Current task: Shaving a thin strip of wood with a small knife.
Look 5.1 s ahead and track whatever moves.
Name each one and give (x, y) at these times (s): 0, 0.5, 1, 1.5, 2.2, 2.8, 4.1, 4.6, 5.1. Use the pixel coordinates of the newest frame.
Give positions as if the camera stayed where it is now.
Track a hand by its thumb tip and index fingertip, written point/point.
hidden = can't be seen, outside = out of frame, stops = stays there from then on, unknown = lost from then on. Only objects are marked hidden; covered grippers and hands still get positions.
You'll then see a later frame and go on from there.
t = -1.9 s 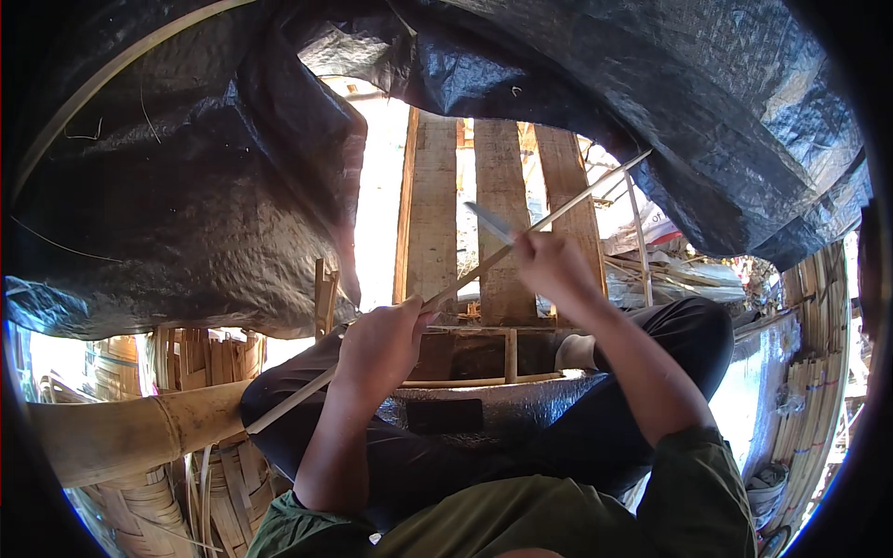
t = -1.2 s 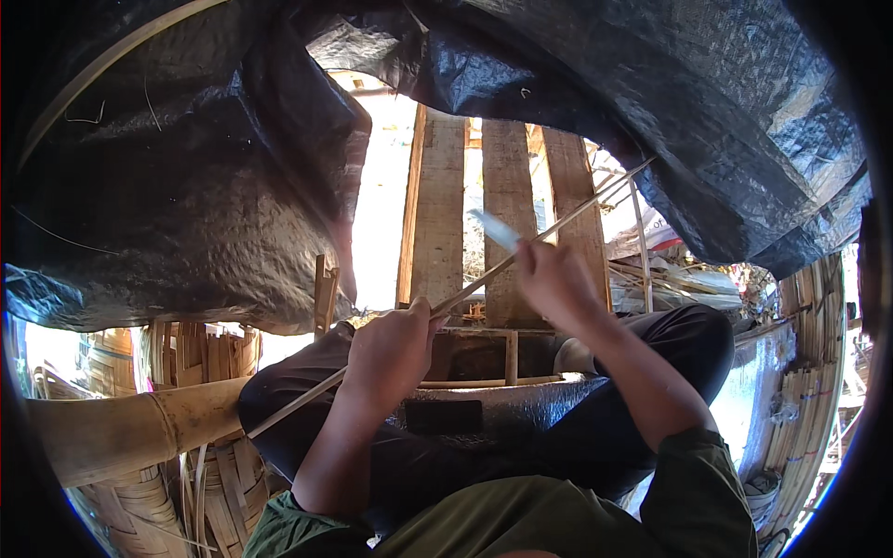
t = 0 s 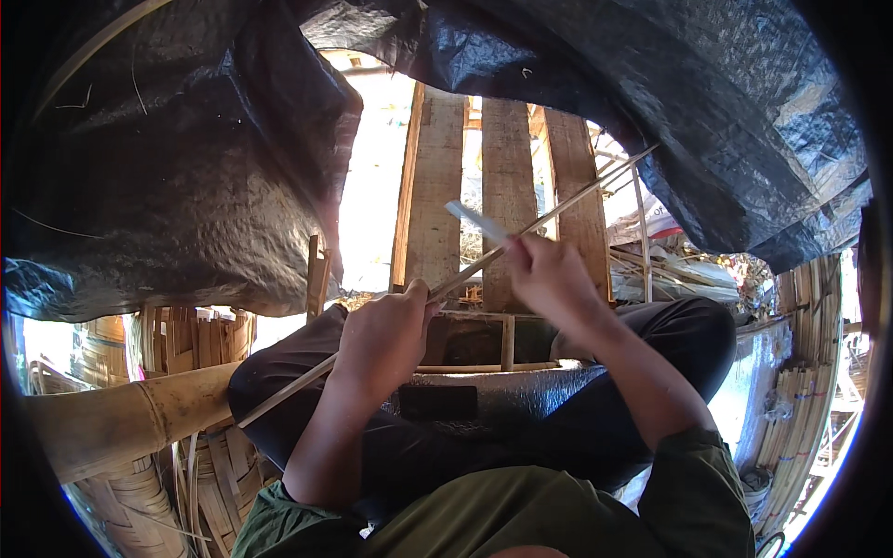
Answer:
small knife: (500, 237) (532, 216) (543, 210) (503, 240) (515, 238) (523, 223) (497, 244) (509, 242) (495, 244)
right hand: (511, 244)/(521, 257) (536, 219)/(539, 236) (542, 219)/(548, 236) (513, 241)/(519, 266) (518, 239)/(523, 264) (519, 226)/(520, 254) (504, 249)/(509, 267) (521, 237)/(520, 250) (499, 247)/(502, 270)

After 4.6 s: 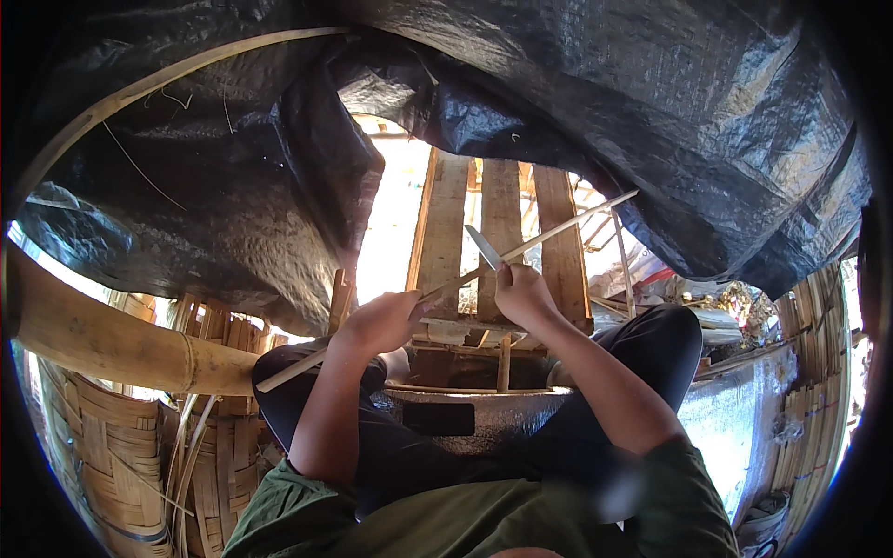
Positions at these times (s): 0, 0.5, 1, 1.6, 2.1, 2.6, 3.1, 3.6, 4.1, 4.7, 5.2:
long thin bamboo strip: (459, 282) (457, 284) (451, 289) (446, 295) (454, 291) (451, 292) (458, 286) (465, 284) (456, 284) stops
small knife: (497, 264) (486, 265) (497, 256) (495, 259) (483, 267) (501, 257) (484, 273) (470, 277) (516, 239) (500, 253) (460, 286)
left hand: (425, 304)/(414, 308) (431, 304)/(420, 307) (434, 303)/(421, 311) (432, 307)/(420, 315) (431, 307)/(420, 313) (429, 310)/(416, 316) (429, 305)/(416, 313) (434, 305)/(420, 312) (418, 305)/(403, 315) (408, 315)/(393, 324) (422, 311)/(403, 322)
right hand: (505, 257)/(507, 272) (488, 266)/(493, 289) (493, 260)/(501, 290) (495, 263)/(504, 292) (496, 263)/(500, 290) (497, 269)/(501, 300) (494, 265)/(493, 291) (480, 270)/(491, 301) (509, 249)/(506, 283) (497, 256)/(495, 289) (462, 288)/(466, 307)

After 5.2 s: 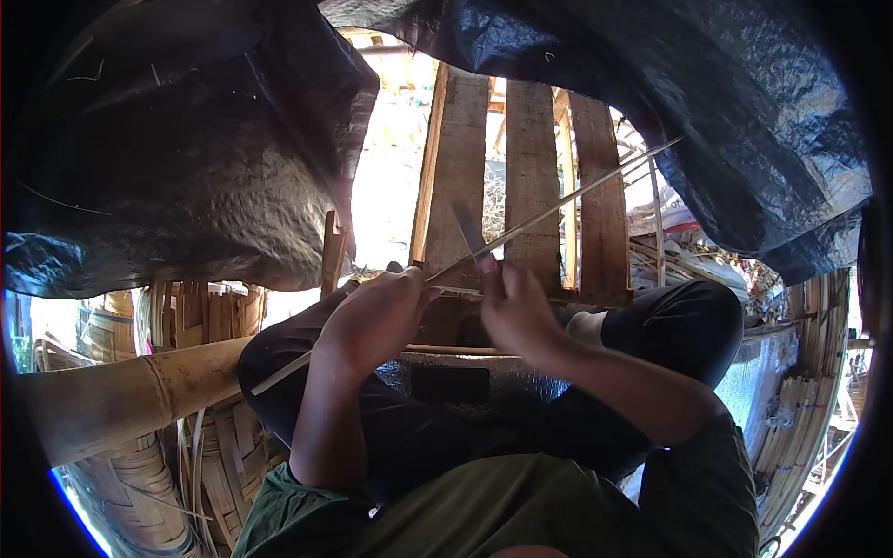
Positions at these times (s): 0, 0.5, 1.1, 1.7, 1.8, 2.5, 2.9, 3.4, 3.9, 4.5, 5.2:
long thin bamboo strip: (474, 255) (462, 255) (479, 257) (474, 262) (483, 260) (476, 251) (485, 248) (490, 241) (488, 240) (489, 249) (456, 268)
small knife: (480, 251) (533, 215) (536, 219) (530, 222) (473, 268) (536, 217) (574, 199) (634, 161) (585, 187) (568, 186) (538, 207)
left hand: (432, 288)/(407, 298) (409, 299)/(392, 302) (432, 293)/(408, 304) (432, 298)/(412, 302) (433, 304)/(413, 301) (418, 294)/(401, 293) (418, 294)/(398, 298) (409, 297)/(394, 300) (404, 297)/(391, 296) (390, 325)/(373, 325) (430, 285)/(405, 302)
right hand: (484, 258)/(486, 274) (531, 235)/(512, 253) (499, 268)/(514, 268) (523, 238)/(511, 266) (482, 278)/(484, 283) (539, 219)/(546, 255) (574, 202)/(578, 220) (635, 161)/(630, 196) (586, 179)/(585, 213) (554, 194)/(564, 217) (547, 216)/(547, 240)

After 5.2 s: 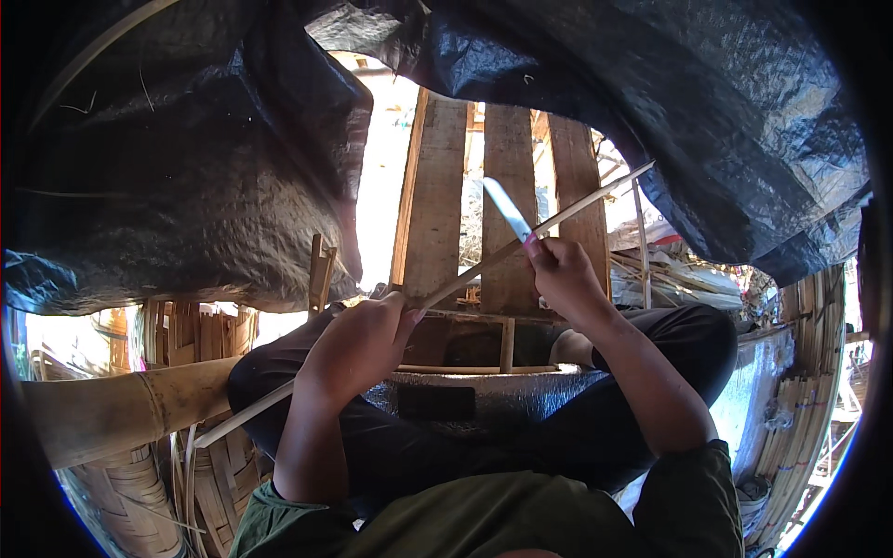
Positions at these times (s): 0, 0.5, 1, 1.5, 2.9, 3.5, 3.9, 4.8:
long thin bamboo strip: (441, 293) (446, 287) (445, 282) (457, 272) (451, 270) (453, 270) (444, 274) (444, 274)
small knife: (522, 232) (557, 207) (564, 202) (551, 218) (528, 224) (529, 225) (567, 193) (539, 214)
left hand: (415, 310)/(392, 326) (420, 308)/(398, 318) (414, 307)/(392, 316) (414, 306)/(397, 311) (410, 302)/(394, 305) (409, 304)/(392, 309) (403, 306)/(385, 312) (404, 310)/(386, 314)
right hand: (531, 241)/(532, 264) (559, 211)/(559, 247) (560, 201)/(564, 245) (557, 216)/(566, 248) (530, 226)/(536, 258) (538, 220)/(539, 255) (571, 199)/(557, 235) (547, 219)/(541, 254)

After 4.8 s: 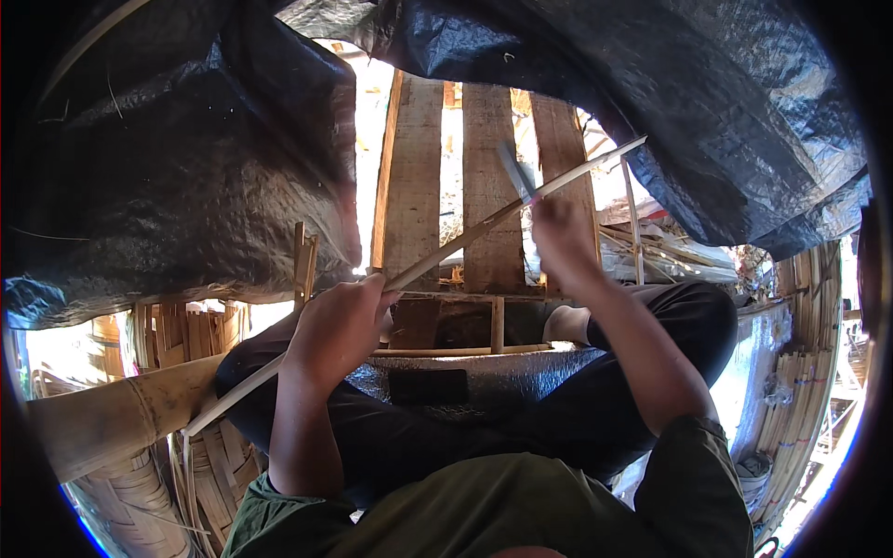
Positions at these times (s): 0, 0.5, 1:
small knife: (529, 195) (539, 191) (493, 224)
right hand: (537, 200)/(531, 237) (543, 195)/(537, 225) (506, 223)/(509, 252)

